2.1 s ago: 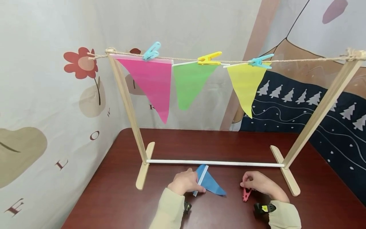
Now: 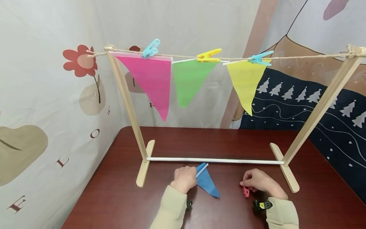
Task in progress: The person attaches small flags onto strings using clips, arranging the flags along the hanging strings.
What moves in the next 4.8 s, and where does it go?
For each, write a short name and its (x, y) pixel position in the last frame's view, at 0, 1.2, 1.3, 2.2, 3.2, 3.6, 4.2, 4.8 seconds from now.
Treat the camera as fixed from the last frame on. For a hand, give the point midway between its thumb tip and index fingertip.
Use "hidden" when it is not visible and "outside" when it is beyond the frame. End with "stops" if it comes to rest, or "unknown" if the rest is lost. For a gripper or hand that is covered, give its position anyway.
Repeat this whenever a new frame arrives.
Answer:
blue triangular flag: (206, 181) (212, 179) (212, 179) (215, 181) (214, 183) (210, 179) stops
red clothespin: (246, 191) (244, 178) (243, 177) (242, 175) (241, 175) (240, 176) (242, 174) (242, 171)
left hand: (188, 180) (188, 165) (188, 165) (190, 165) (191, 163) stops
right hand: (238, 185) (237, 170) (238, 171) (238, 171) (239, 172) (238, 174) (241, 171) (240, 168)

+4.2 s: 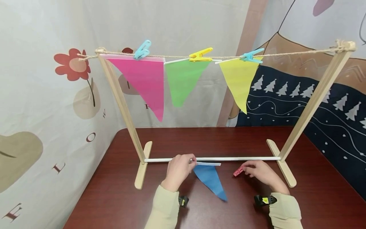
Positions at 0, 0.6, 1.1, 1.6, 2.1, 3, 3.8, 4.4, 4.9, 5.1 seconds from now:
blue triangular flag: (210, 177) (210, 179) (214, 175) (219, 171) (218, 167) (226, 162) (241, 151) (255, 134) (268, 116) (273, 112)
red clothespin: (239, 171) (240, 169) (245, 156) (251, 149) (258, 141) (269, 129) (278, 117) (295, 99) (303, 83) (305, 80)
left hand: (191, 164) (190, 164) (192, 160) (200, 160) (198, 156) (208, 151) (216, 135) (226, 117) (240, 97) (243, 93)
right hand: (238, 168) (238, 165) (244, 156) (252, 149) (260, 140) (270, 129) (279, 118) (300, 99) (311, 82) (315, 77)

